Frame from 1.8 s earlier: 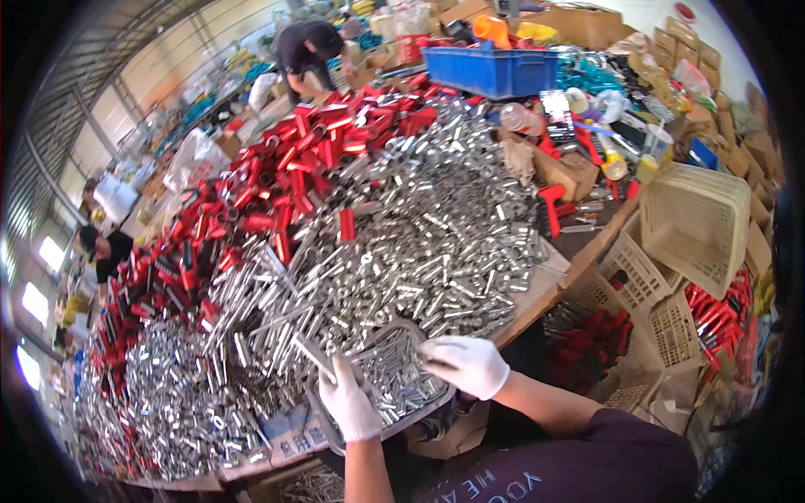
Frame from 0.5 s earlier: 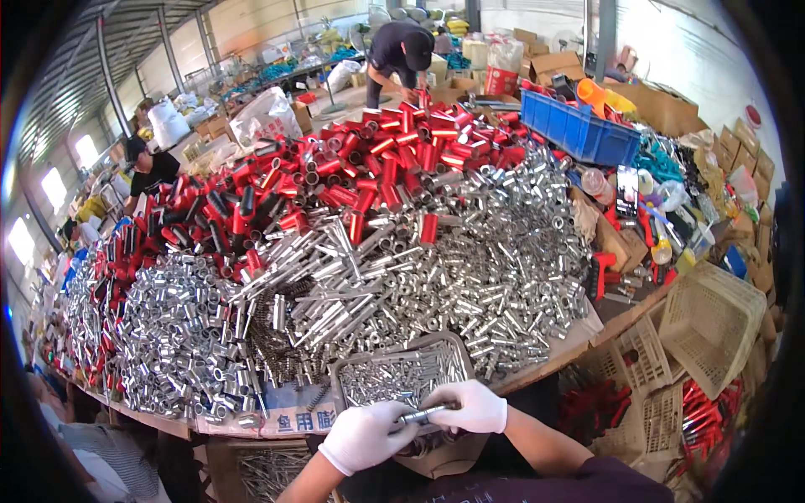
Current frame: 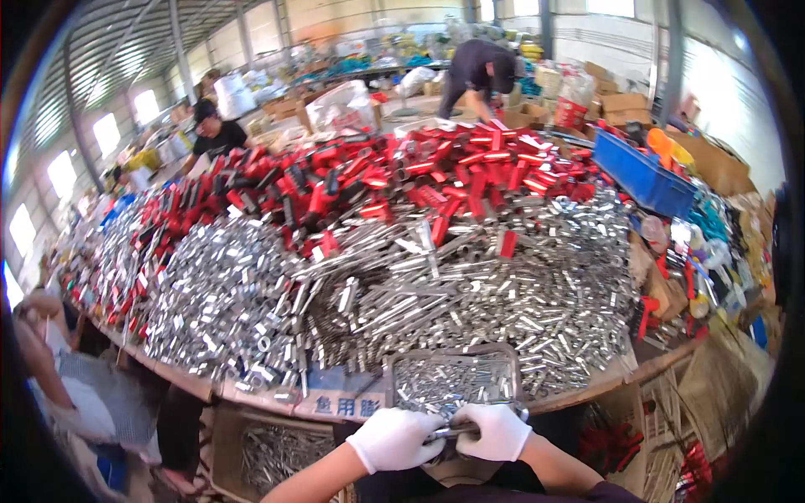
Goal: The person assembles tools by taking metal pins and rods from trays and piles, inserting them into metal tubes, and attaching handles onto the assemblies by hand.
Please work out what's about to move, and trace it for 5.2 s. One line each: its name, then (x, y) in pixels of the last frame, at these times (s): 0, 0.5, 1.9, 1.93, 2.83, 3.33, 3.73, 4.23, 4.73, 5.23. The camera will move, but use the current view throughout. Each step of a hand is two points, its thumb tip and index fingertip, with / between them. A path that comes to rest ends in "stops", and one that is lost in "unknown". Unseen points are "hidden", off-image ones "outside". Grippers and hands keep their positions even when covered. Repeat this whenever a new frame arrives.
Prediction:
silver metal tube: hidden (348, 284) (407, 162) (407, 161) (311, 184) (319, 268) (450, 410) (531, 397) (487, 420) (477, 436)
long metal rod: (445, 433) (489, 401) (487, 418) (487, 418) (484, 417) (487, 416) (492, 390) (466, 417) (447, 437) (456, 449)
left hand: (441, 442)/(443, 424) (344, 303)/(345, 316) (410, 183)/(396, 188) (414, 181)/(399, 186) (318, 200)/(309, 202) (344, 297)/(330, 298) (451, 424)/(438, 416) (442, 427)/(444, 434) (464, 443)/(455, 423) (474, 451)/(471, 430)
right hand: (461, 437)/(456, 422) (475, 406)/(481, 386) (477, 410)/(478, 402) (477, 410)/(478, 402) (472, 409)/(473, 404) (473, 412)/(476, 403) (495, 385)/(492, 382) (553, 391)/(549, 379) (518, 412)/(507, 398) (489, 422)/(481, 427)

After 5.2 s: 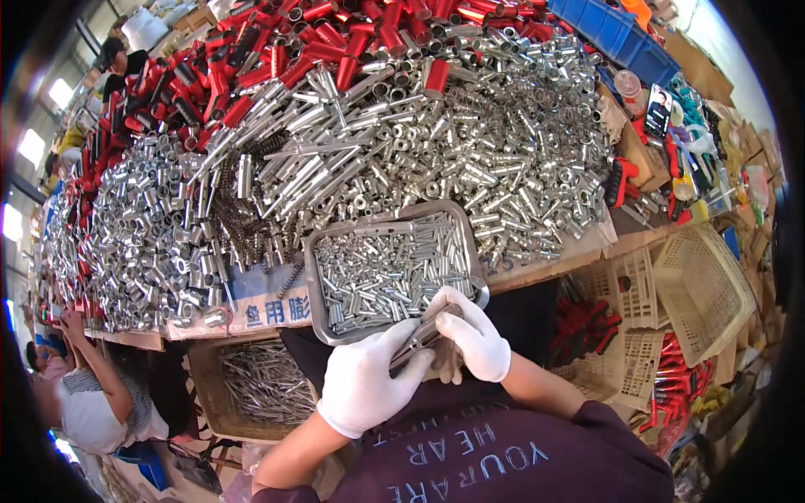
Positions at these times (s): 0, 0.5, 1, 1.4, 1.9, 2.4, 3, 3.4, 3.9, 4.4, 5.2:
silver metal tube: (425, 333) (418, 329) (376, 296) (389, 291) (409, 310) (426, 265) (436, 252) (451, 238) (442, 229) (441, 230) (429, 239)
left hand: (424, 356)/(416, 326) (415, 352)/(401, 325) (376, 313)/(359, 297) (388, 311)/(369, 290) (401, 308)/(385, 302) (427, 294)/(405, 259) (426, 291)/(409, 267) (443, 279)/(425, 247) (443, 256)/(428, 226) (413, 241)/(417, 233) (431, 268)/(412, 248)
right hand: (438, 313)/(430, 319) (440, 302)/(433, 311) (437, 269)/(441, 263) (421, 296)/(418, 291) (421, 300)/(419, 294) (455, 246)/(437, 239) (452, 251)/(441, 225) (464, 233)/(448, 222) (462, 215)/(433, 216) (457, 217)/(431, 217) (441, 234)/(422, 231)

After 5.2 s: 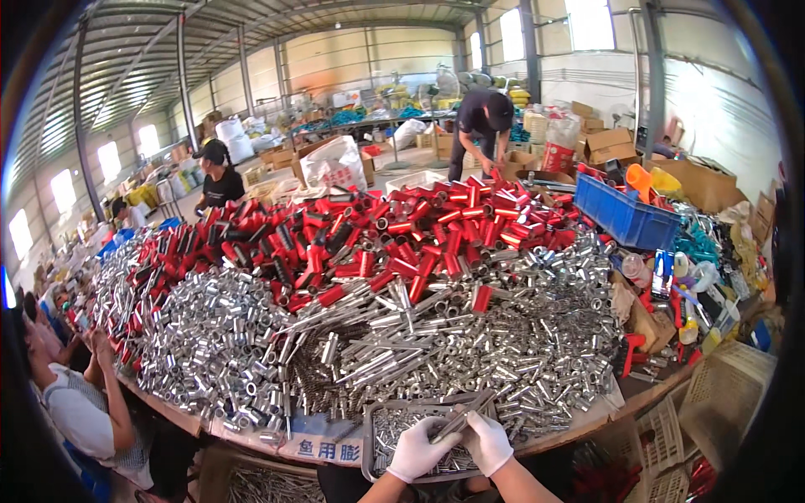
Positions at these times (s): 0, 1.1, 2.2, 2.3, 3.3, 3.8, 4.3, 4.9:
right hand: (472, 413)/(457, 410) (466, 412)/(451, 412) (468, 411)/(452, 410) (470, 411)/(453, 410) (485, 403)/(464, 404) (483, 400)/(462, 400) stops

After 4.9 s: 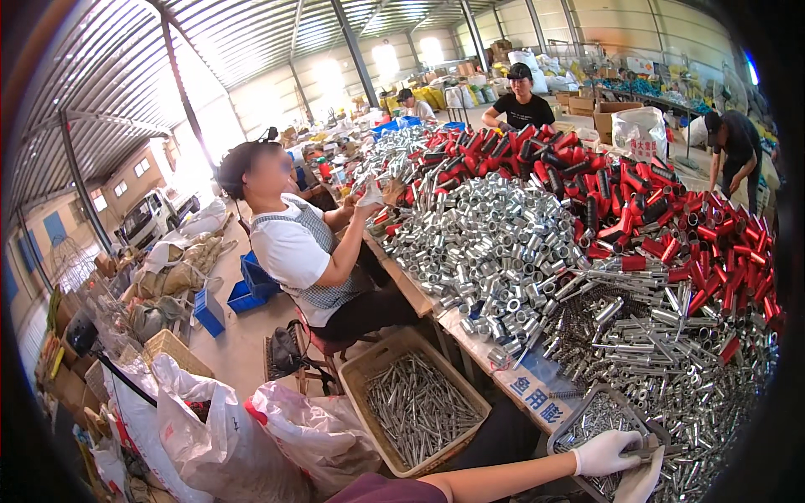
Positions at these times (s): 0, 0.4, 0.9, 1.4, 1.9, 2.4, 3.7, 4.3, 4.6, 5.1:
silver metal tube: (646, 450) (644, 453) (642, 456) (633, 460) (625, 465) (623, 467) (623, 473) (610, 491) (621, 490) (619, 485)
red metal sleeve: hidden hidden hidden hidden hidden hidden (659, 417) (638, 451) (656, 449) (652, 440)
right hand: (661, 447)/(649, 434) (665, 449)/(653, 437) (659, 452)/(649, 440) (661, 448)/(647, 438) (659, 455)/(645, 445) (653, 450)/(634, 444) (631, 456)/(614, 462) (617, 459)/(612, 474) (659, 452)/(636, 458) (657, 445)/(633, 451)

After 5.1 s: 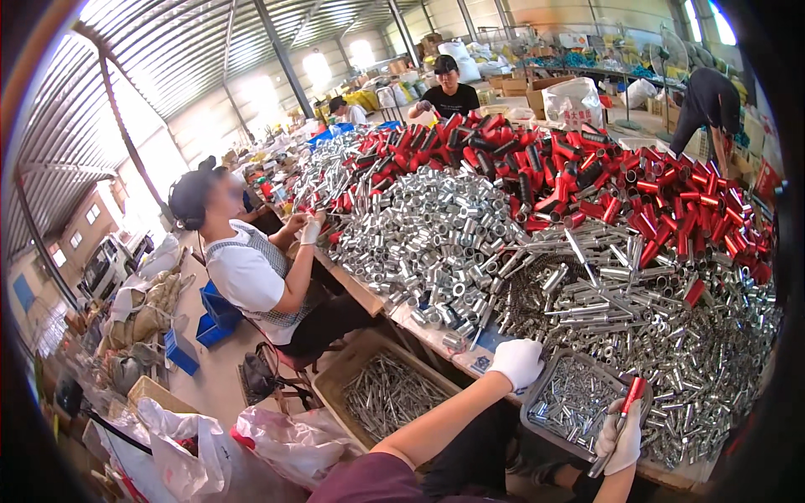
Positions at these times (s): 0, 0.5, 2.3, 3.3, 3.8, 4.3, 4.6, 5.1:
red metal sleeve: (633, 395) (626, 398) (618, 405) (616, 412) (614, 409) (621, 401) (627, 399) (597, 426)
red and black handle: hidden hidden hidden (560, 191) (568, 198) (565, 183) (578, 214) (597, 372)
left hand: (539, 361)/(530, 357) (516, 356)/(514, 354) (634, 370)/(634, 362) (575, 208)/(547, 198) (567, 218)/(562, 195) (556, 199)/(557, 173) (585, 230)/(570, 206) (601, 381)/(589, 361)
right hand: (639, 399)/(616, 409) (629, 402)/(602, 413) (617, 409)/(595, 419) (617, 415)/(596, 425) (616, 413)/(590, 427) (620, 408)/(597, 417) (625, 406)/(602, 414) (578, 438)/(584, 431)

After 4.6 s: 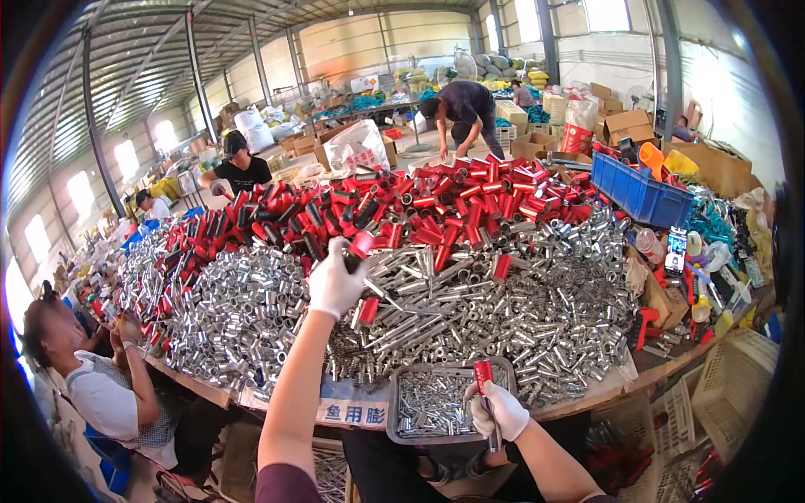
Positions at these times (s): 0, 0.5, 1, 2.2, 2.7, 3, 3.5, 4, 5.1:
silver metal tube: (491, 419) hidden hidden hidden (507, 475) hidden hidden hidden hidden
red metal sleeve: (483, 376) (469, 410) (478, 417) (474, 429) (484, 425) (484, 422) (499, 412) (486, 451) (469, 419)
red and black handle: (356, 251) (428, 372) (443, 378) (448, 385) (464, 381) (470, 354) (488, 341) (494, 423) (475, 340)
left hand: (366, 263)/(346, 247) (433, 377)/(418, 367) (465, 388)/(431, 379) (463, 379)/(450, 384) (472, 381)/(467, 370) (481, 378)/(459, 379) (503, 361)/(473, 373) (468, 391)/(481, 385) (462, 358)/(479, 339)
right hand: (485, 382)/(468, 398) (457, 427)/(463, 419) (469, 431)/(482, 422) (460, 454)/(463, 451) (471, 451)/(472, 449) (471, 443)/(469, 441) (474, 432)/(476, 425) (471, 466)/(469, 457) (448, 447)/(453, 442)

